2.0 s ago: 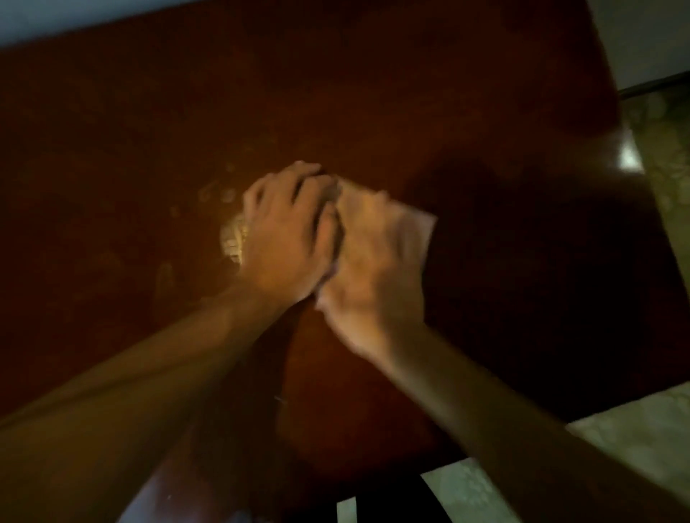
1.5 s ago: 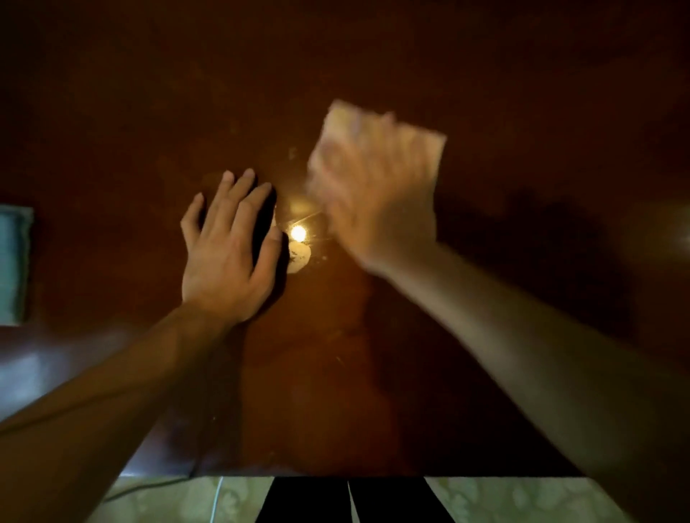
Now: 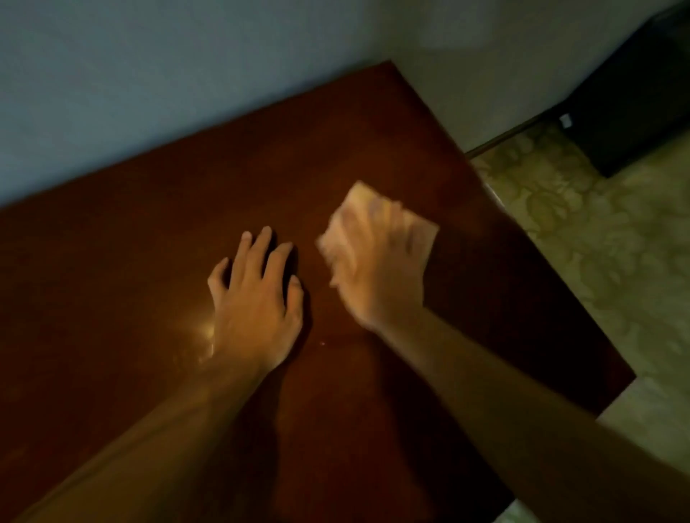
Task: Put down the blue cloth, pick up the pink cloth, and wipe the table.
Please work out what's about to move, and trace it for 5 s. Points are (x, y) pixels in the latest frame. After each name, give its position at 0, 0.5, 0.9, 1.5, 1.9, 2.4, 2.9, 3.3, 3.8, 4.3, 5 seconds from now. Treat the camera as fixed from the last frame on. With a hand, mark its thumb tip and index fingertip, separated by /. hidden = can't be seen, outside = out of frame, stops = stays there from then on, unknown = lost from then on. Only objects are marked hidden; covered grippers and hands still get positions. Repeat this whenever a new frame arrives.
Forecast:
pink cloth: (377, 239) (392, 243) (410, 229) (341, 208) (344, 181) (337, 169) (329, 170) (364, 158) (344, 167) (305, 164) (327, 117)
left hand: (294, 272)/(286, 240) (311, 259)/(299, 228) (309, 259)/(298, 229) (307, 258)/(295, 232) (309, 259)/(293, 231) (309, 260)/(292, 230) (310, 260)/(292, 233) stops
right hand: (339, 248)/(353, 210) (354, 254)/(373, 215) (368, 234)/(388, 199) (311, 227)/(304, 197) (308, 192)/(308, 163) (302, 175)/(299, 157) (300, 186)/(287, 158) (338, 173)/(332, 144) (320, 189)/(306, 157) (282, 181)/(265, 154) (302, 140)/(291, 128)

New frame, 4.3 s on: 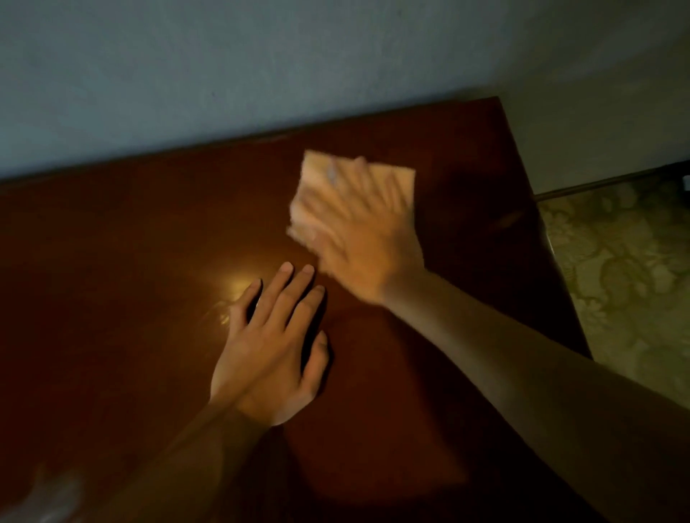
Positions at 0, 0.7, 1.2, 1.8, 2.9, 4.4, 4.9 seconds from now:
pink cloth: (351, 209) (395, 157) (441, 203) (477, 182) (468, 129) (5, 397) outside
left hand: (323, 331)/(317, 287) (323, 330)/(317, 289) (323, 330)/(317, 287) (323, 331)/(315, 285) (324, 331)/(316, 286) outside outside
right hand: (318, 226)/(310, 185) (357, 179)/(350, 156) (401, 226)/(400, 181) (438, 190)/(440, 150) (418, 122)/(428, 106) outside outside

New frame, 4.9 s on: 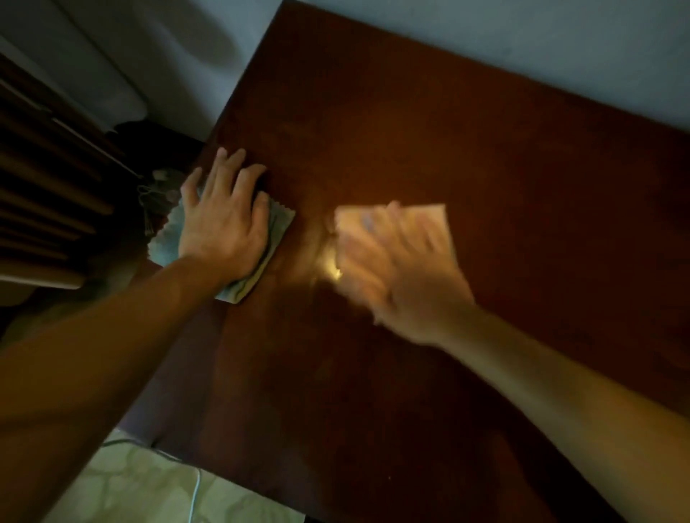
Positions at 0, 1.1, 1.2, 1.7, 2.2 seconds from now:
pink cloth: (395, 257) (363, 346) (383, 363) outside (430, 452)
left hand: (262, 190)/(257, 167) (311, 231)/(318, 211) (360, 264)/(365, 248) (482, 422)/(488, 410) (289, 416)/(305, 405)
right hand: (351, 278)/(344, 232) (316, 366)/(322, 315) (335, 382)/(340, 329) (658, 503)/(678, 458) (367, 457)/(391, 402)

